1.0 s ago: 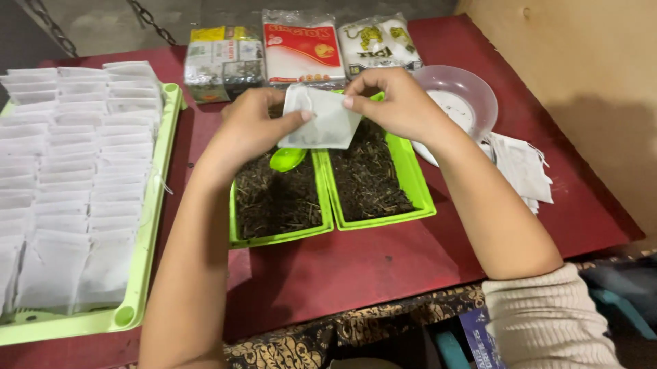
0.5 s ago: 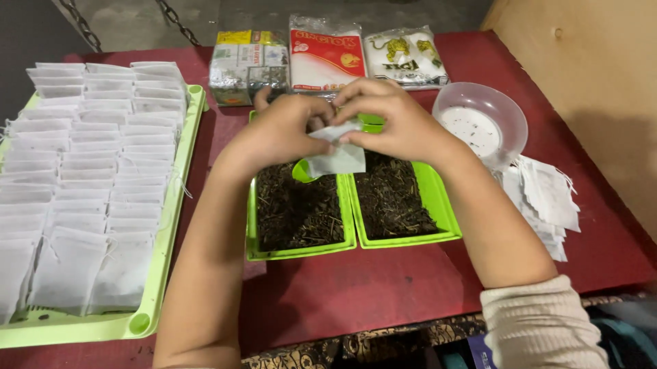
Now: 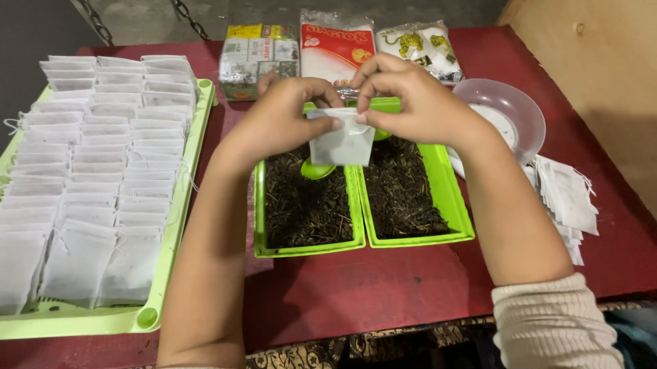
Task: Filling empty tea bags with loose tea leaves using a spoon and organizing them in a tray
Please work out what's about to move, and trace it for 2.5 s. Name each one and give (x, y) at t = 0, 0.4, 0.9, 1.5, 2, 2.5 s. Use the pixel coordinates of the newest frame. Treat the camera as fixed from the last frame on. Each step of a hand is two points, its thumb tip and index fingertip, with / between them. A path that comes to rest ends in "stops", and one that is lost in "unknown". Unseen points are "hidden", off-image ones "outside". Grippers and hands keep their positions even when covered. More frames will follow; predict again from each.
white drawstring tea bag: (341, 137) (345, 138) (355, 146) (351, 141) (349, 133) (344, 135)
left hand: (340, 127)/(341, 112) (336, 128)/(349, 118) (341, 138)/(342, 128) (336, 133)/(342, 126) (336, 135)/(344, 124) (333, 127)/(338, 125)
right hand: (360, 118)/(363, 116) (365, 126)/(361, 121) (366, 133)/(366, 129) (374, 130)/(370, 126) (369, 129)/(361, 126) (364, 131)/(365, 128)

